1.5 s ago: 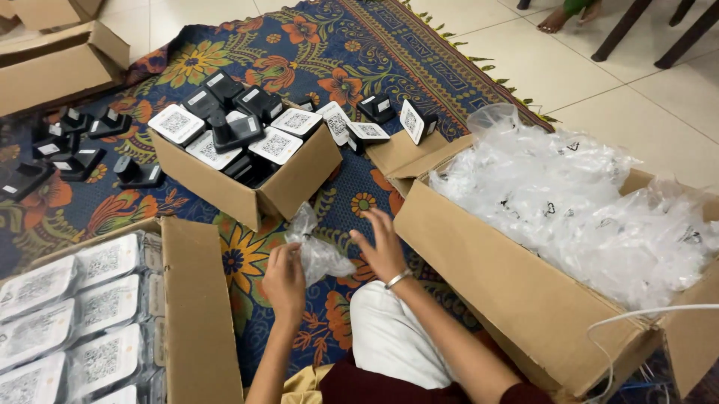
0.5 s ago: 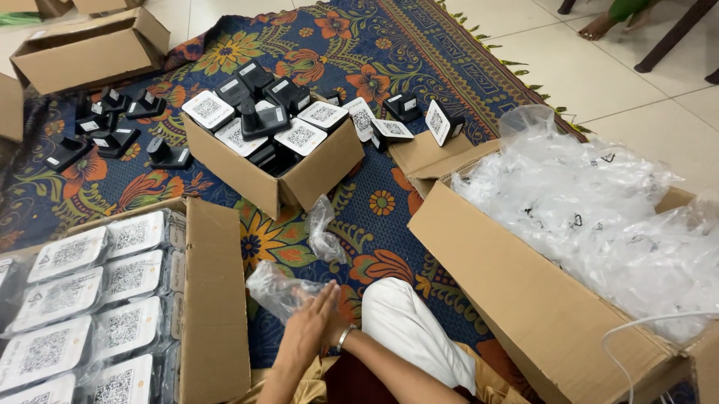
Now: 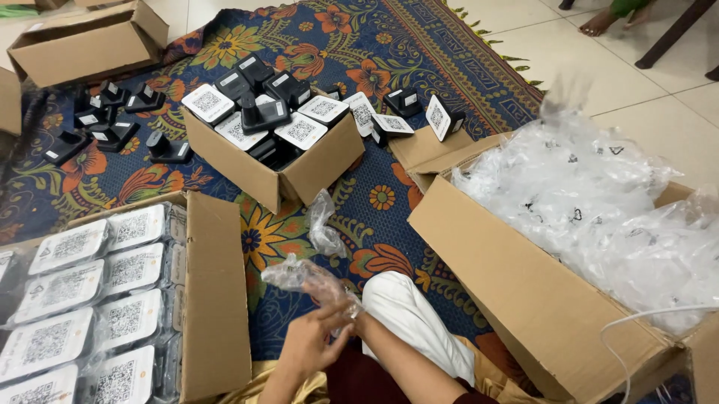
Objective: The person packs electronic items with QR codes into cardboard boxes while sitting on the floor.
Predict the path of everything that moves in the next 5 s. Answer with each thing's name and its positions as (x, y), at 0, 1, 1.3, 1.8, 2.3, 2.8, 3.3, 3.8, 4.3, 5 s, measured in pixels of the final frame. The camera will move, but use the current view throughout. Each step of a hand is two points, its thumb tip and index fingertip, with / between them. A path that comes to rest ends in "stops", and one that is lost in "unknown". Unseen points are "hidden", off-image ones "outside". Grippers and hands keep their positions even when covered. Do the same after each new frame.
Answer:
clear plastic bag: (309, 283) (284, 298) (279, 303) (267, 280) (290, 244) (316, 232) (336, 203) (325, 202) (297, 240) (267, 279)
black stand with white QR code face: (391, 126) (391, 126) (391, 126) (391, 126) (391, 126) (391, 126) (391, 126) (397, 131) (363, 146) (295, 300)
left hand: (340, 326)/(348, 311) (234, 266)/(232, 271) (218, 270)/(216, 282) (216, 266)/(185, 260) (328, 278)/(318, 259) (289, 231)/(297, 232) (316, 205)/(321, 181) (303, 207)/(307, 184) (266, 249)/(270, 225) (256, 295)/(258, 276)
right hand: (314, 277)/(308, 261) (282, 343)/(291, 266) (299, 315)/(289, 286) (298, 331)/(308, 260) (330, 275)/(335, 228) (348, 204)/(339, 195) (392, 146)/(394, 149) (400, 135)/(405, 134) (377, 151)/(407, 137) (322, 305)/(312, 283)

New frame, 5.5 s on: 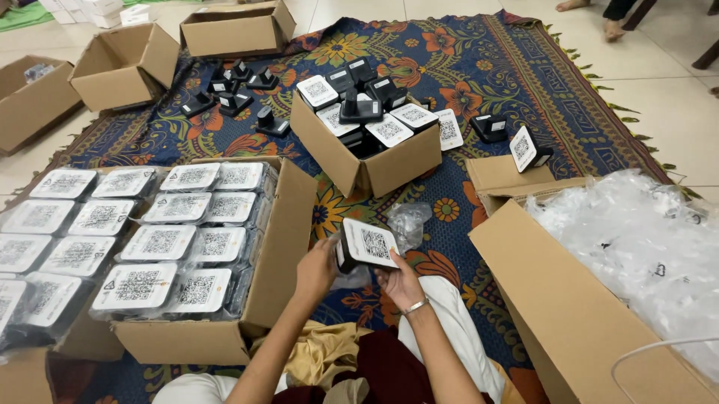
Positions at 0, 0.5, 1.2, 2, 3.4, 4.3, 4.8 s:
clear plastic bag: (351, 275) (344, 271) (315, 230) (345, 213) (392, 244) (374, 272) (372, 267)
black stand with white QR code face: (367, 245) (396, 246) (401, 235) (410, 239) (392, 238) (361, 283) (367, 267)
left hand: (329, 255)/(334, 240) (346, 234)/(360, 222) (359, 216)/(376, 195) (379, 217)/(395, 201) (414, 264)/(437, 234) (354, 222)/(359, 216) (375, 234)/(378, 228)
right hand: (394, 253)/(382, 252) (415, 247)/(396, 246) (408, 237)/(391, 243) (408, 241)/(389, 241) (408, 256)/(404, 250) (420, 253)/(424, 250) (390, 246)/(388, 244)

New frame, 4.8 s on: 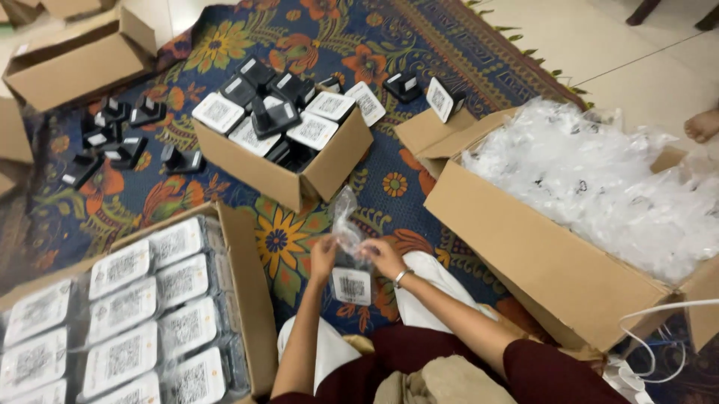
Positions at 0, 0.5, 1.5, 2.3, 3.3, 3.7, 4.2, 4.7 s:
clear plastic bag: (352, 275) (363, 285) (351, 258) (307, 277) (137, 325) (195, 234) (202, 212) (214, 210)
black stand with white QR code face: (352, 286) (362, 291) (351, 258) (309, 278) (137, 325) (195, 234) (201, 211) (214, 209)
left hand: (339, 241)/(338, 233) (355, 259)/(350, 255) (331, 242)/(326, 249) (310, 287)/(304, 279) (175, 318)/(170, 323) (191, 241)/(197, 235) (185, 205)/(189, 196) (205, 197)/(213, 191)
right hand: (361, 250)/(357, 248) (356, 271)/(354, 268) (360, 269)/(374, 253) (332, 268)/(326, 246) (259, 344)/(248, 326) (258, 341)/(247, 324) (265, 344)/(250, 330) (270, 348)/(250, 334)

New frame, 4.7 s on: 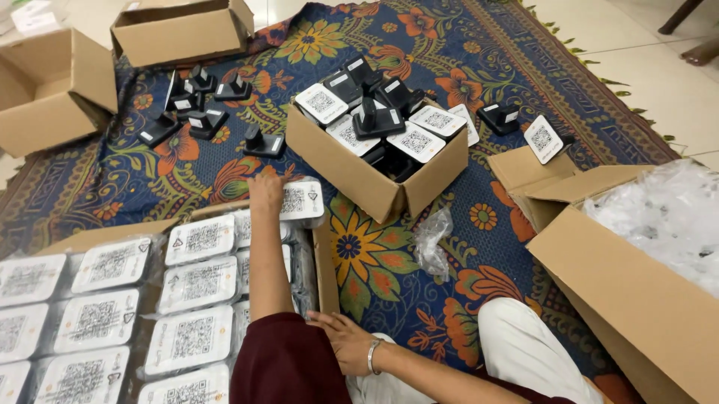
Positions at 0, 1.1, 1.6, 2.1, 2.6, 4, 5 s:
clear plastic bag: (431, 241) (431, 241) (431, 241) (451, 198) (592, 245) (674, 292) (595, 280)
left hand: (281, 182)/(289, 178) (339, 214)/(320, 189) (413, 220)/(410, 209) (439, 211)/(424, 207) (503, 264)/(526, 240) (573, 275)/(552, 234) (436, 233)/(428, 238)
right hand: (320, 367)/(300, 343) (312, 366)/(301, 337) (403, 298)/(393, 274) (510, 243)/(506, 230) (548, 241)/(555, 232) (630, 253)/(590, 241) (586, 267)/(571, 241)

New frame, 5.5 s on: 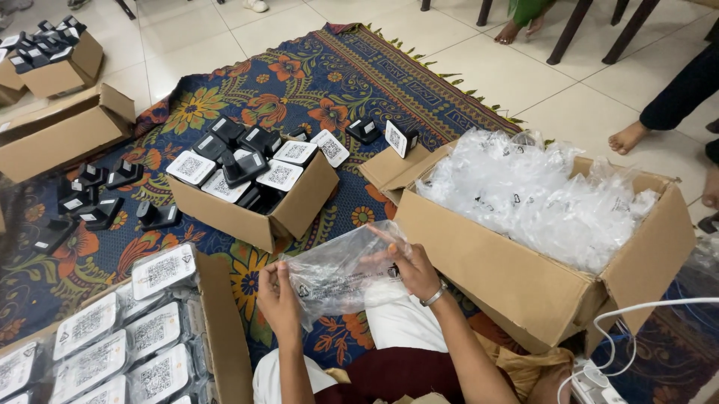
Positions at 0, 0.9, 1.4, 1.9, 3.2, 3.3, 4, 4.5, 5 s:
clear plastic bag: (343, 273) (342, 262) (351, 267) (345, 273) (337, 248) (344, 248) (368, 256) (362, 266) (358, 269)
left hand: (281, 264)/(285, 267) (284, 261)/(291, 262) (291, 262)/(291, 259) (272, 260)/(282, 264) (385, 277)/(360, 250) (385, 277)/(363, 249) (355, 285)/(365, 268) (362, 277)/(354, 261) (347, 285)/(356, 256)
right hand: (389, 244)/(370, 231) (396, 244)/(390, 212) (413, 232)/(400, 208) (407, 236)/(396, 213) (397, 252)/(372, 250) (400, 252)/(373, 240) (403, 248)/(377, 233) (382, 260)/(365, 242) (381, 262)/(364, 245)

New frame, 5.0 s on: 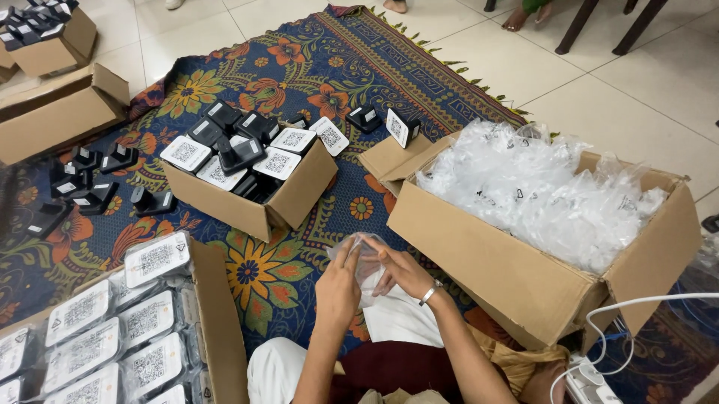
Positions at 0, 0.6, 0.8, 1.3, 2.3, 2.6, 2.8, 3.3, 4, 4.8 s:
clear plastic bag: (357, 258) (339, 211) (343, 205) (360, 202) (308, 267) (300, 298) (317, 291) (339, 300) (306, 264) (319, 290)
black stand with white QR code face: (400, 128) (400, 128) (400, 128) (383, 125) (312, 216) (357, 248) (373, 230) (363, 259) (317, 271) (317, 310)
left hand: (346, 273)/(355, 245) (325, 208)/(311, 188) (336, 195)/(322, 176) (346, 193)/(342, 175) (283, 278)/(271, 259) (277, 293)/(275, 264) (292, 284)/(297, 255) (312, 257)/(328, 228) (325, 265)/(336, 237) (300, 281)/(297, 262)
right hand: (381, 252)/(363, 234) (422, 183)/(404, 184) (394, 165)/(386, 165) (386, 131)/(400, 116) (318, 220)/(328, 213) (377, 243)/(368, 246) (403, 224)/(385, 225) (402, 223)/(380, 223) (350, 253)/(348, 257) (314, 288)/(319, 288)

